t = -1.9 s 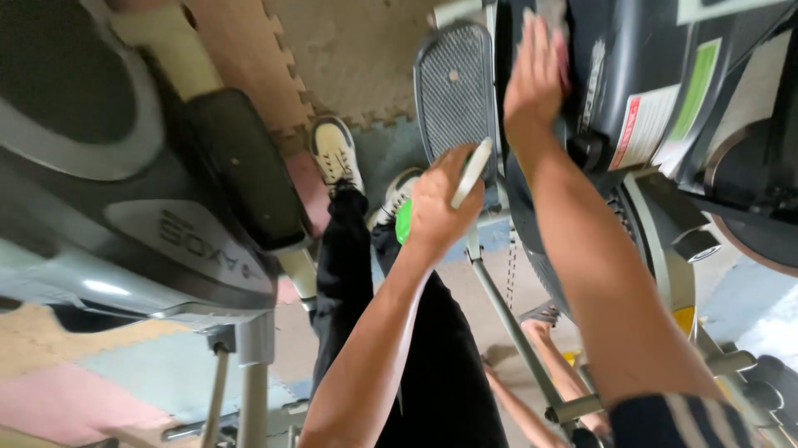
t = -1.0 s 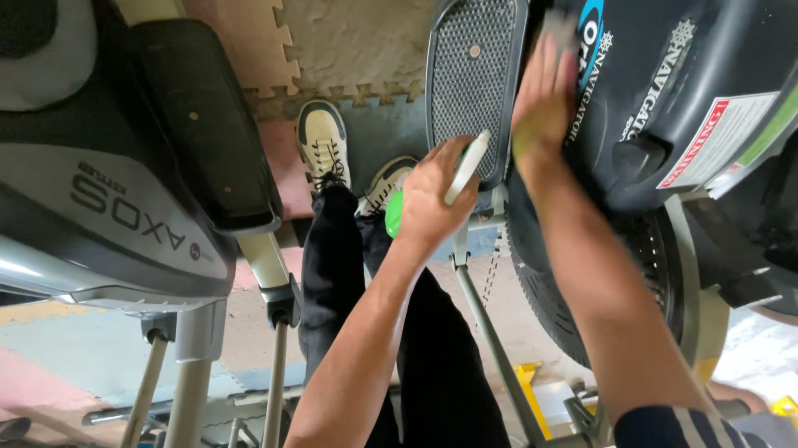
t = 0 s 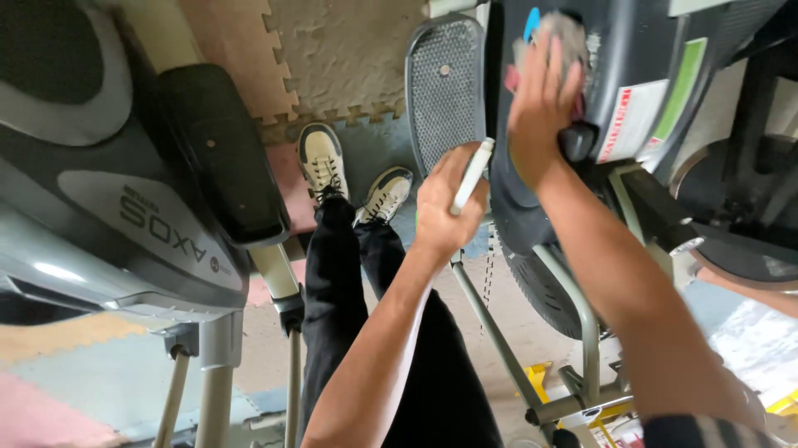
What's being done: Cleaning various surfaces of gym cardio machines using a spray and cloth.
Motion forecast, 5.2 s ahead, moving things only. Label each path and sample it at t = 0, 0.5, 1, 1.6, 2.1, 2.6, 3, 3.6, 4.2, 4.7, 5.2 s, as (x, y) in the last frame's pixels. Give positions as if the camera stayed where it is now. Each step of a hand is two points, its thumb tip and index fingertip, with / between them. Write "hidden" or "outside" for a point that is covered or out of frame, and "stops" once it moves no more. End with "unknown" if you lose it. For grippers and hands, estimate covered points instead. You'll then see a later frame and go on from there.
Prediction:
green spray bottle with white trigger head: (456, 194) (452, 207) (442, 221) (439, 210) (459, 216) (403, 187) (396, 143) (396, 115) (391, 112) (403, 118) (425, 141)
pink, blue and grey cleaning cloth: (550, 52) (530, 123) (521, 182) (500, 148) (554, 149) (478, 60) (450, 18) outside (424, 12) (476, 90) (459, 52)
left hand: (474, 183)/(478, 144) (483, 197)/(486, 160) (477, 206)/(478, 175) (471, 197)/(471, 166) (489, 202)/(486, 169) (421, 171)/(413, 144) (412, 131)/(406, 103) (408, 103)/(401, 68) (400, 102)/(395, 67) (418, 109)/(413, 75) (441, 133)/(442, 101)
right hand: (523, 86)/(533, 61) (514, 131)/(528, 106) (503, 208)/(510, 184) (494, 170)/(495, 138) (526, 177)/(529, 143) (482, 75)/(485, 55) (432, 18)/(431, 10) outside (394, 32)/(400, 39) (481, 92)/(477, 88) (466, 38)/(467, 44)

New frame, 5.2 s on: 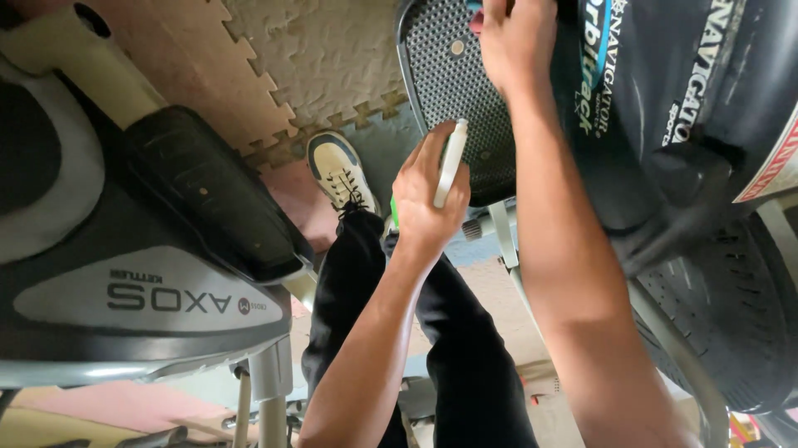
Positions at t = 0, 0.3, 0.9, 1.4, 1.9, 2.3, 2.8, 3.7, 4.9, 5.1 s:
green spray bottle with white trigger head: (434, 183) (432, 196) (424, 222) (367, 202) (379, 205) (420, 226) (422, 240) (414, 224) (407, 220) (409, 220)
pink, blue and grey cleaning cloth: (480, 17) (522, 109) (540, 121) (448, 78) (445, 53) (453, 92) (460, 113) (434, 50) (409, 140) (395, 81)
left hand: (456, 166)/(450, 120) (458, 174)/(449, 149) (452, 202)/(448, 174) (389, 184)/(371, 143) (395, 186)/(381, 145) (435, 207)/(428, 169) (435, 229)/(420, 193) (422, 213)/(413, 172) (420, 203)/(407, 166) (417, 209)/(405, 165)
right hand: outside/(492, 3) (526, 121)/(531, 93) (533, 142)/(559, 112) (423, 112)/(458, 67) (444, 61)/(457, 18) (444, 145)/(430, 111) (436, 142)/(449, 103) (446, 45)/(463, 8) (410, 148)/(397, 125) (400, 98)/(385, 85)

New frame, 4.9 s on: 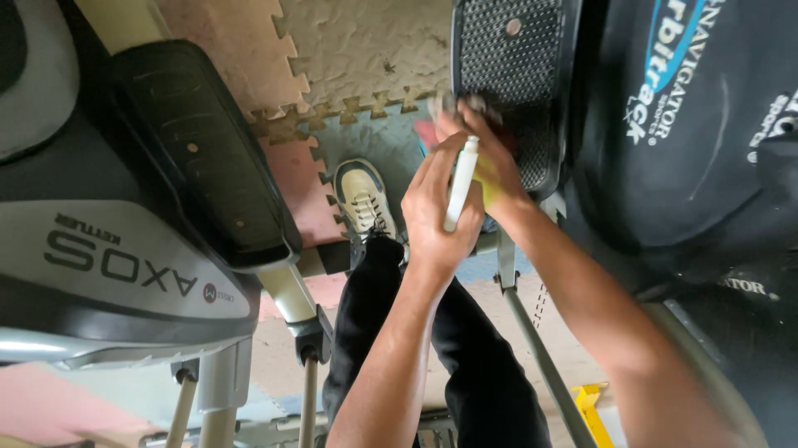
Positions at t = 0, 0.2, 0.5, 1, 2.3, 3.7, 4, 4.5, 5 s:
green spray bottle with white trigger head: (451, 199) (453, 199) (449, 197) (442, 193) (454, 179) (453, 180) (446, 184) (441, 186) (444, 208)
pink, blue and grey cleaning cloth: (451, 121) (456, 47) (462, 78) (494, 9) (497, 10) (457, 51) (457, 47) (465, 94) (473, 123)
left hand: (468, 181)/(464, 136) (465, 188)/(462, 135) (462, 179)/(459, 132) (460, 178)/(457, 127) (467, 164)/(466, 110) (468, 165)/(465, 112) (466, 165)/(462, 115) (464, 168)/(461, 119) (472, 191)/(464, 147)
right hand: (450, 130)/(442, 102) (457, 67)/(444, 50) (466, 107)/(465, 78) outside (511, 0)/outside (474, 62)/(492, 14) (474, 62)/(496, 23) (456, 121)/(483, 75) (475, 154)/(482, 115)

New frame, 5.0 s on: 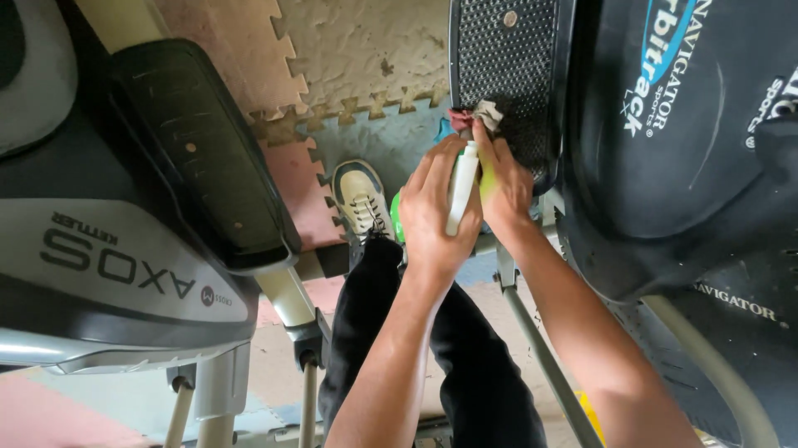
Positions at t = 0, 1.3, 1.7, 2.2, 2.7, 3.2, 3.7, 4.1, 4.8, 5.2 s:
green spray bottle with white trigger head: (443, 202) (458, 214) (458, 213) (457, 221) (455, 230) (444, 235) (435, 237) (440, 236) (438, 238) (448, 234)
pink, blue and grey cleaning cloth: (469, 122) (511, 117) (504, 67) (484, 83) (447, 86) (503, 106) (509, 147) (506, 161) (514, 178) (532, 183)
left hand: (470, 184)/(461, 140) (490, 218)/(484, 162) (484, 214)/(480, 161) (480, 210)/(477, 168) (478, 221)/(476, 179) (469, 229)/(463, 185) (457, 223)/(451, 185) (463, 225)/(456, 186) (459, 225)/(459, 186) (467, 224)/(470, 186)
right hand: (471, 152)/(477, 114) (513, 132)/(537, 105) (517, 70)/(540, 56) (492, 100)/(514, 68) (462, 96)/(470, 62) (510, 118)/(527, 93) (513, 157)/(526, 150) (513, 163)/(525, 159) (499, 203)/(523, 200) (537, 196)/(547, 185)

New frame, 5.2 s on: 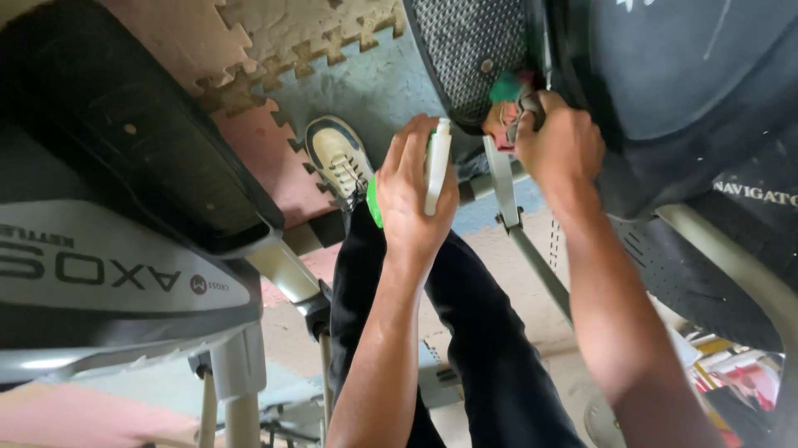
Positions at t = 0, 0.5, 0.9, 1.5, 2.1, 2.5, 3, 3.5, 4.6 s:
green spray bottle with white trigger head: (418, 182) (447, 184) (457, 191) (465, 276) (686, 255) outside outside hidden outside
pink, blue and grey cleaning cloth: (514, 109) (500, 33) (511, 93) (501, 165) (597, 220) outside outside hidden (656, 147)
left hand: (438, 167)/(431, 120) (465, 168)/(463, 121) (477, 172)/(474, 130) (480, 265)/(481, 209) (690, 253)/(753, 170) outside unknown
right hand: (521, 123)/(532, 109) (506, 28)/outside (511, 105)/(545, 81) (498, 176)/(516, 158) (593, 245)/(627, 209) (788, 169)/outside outside unknown

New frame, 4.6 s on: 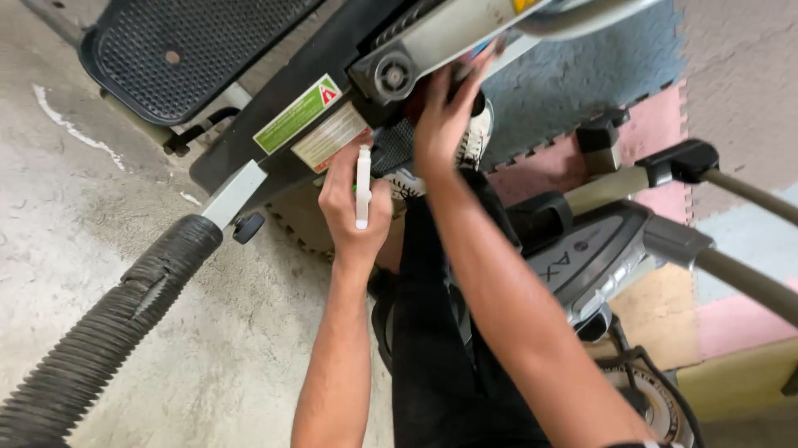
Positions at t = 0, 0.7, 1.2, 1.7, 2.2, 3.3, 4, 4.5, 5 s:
green spray bottle with white trigger head: (363, 189) (428, 177) (461, 170) (498, 150) (456, 166) (430, 183) (410, 166) (408, 159) (373, 179)
pink, blue and grey cleaning cloth: (456, 75) (465, 68) (560, 45) (559, 46) (559, 47) (486, 42) (482, 98) (455, 96) (434, 89)
left hand: (371, 176)/(362, 140) (440, 168)/(433, 129) (474, 160)/(480, 118) (513, 146)/(525, 95) (471, 138)/(482, 92) (440, 167)/(453, 135) (421, 141)/(420, 119) (412, 148)/(419, 118) (376, 170)/(377, 148)
right hand: (442, 77)/(484, 53) (468, 72)/(468, 64) (593, 39)/(559, 37) unknown

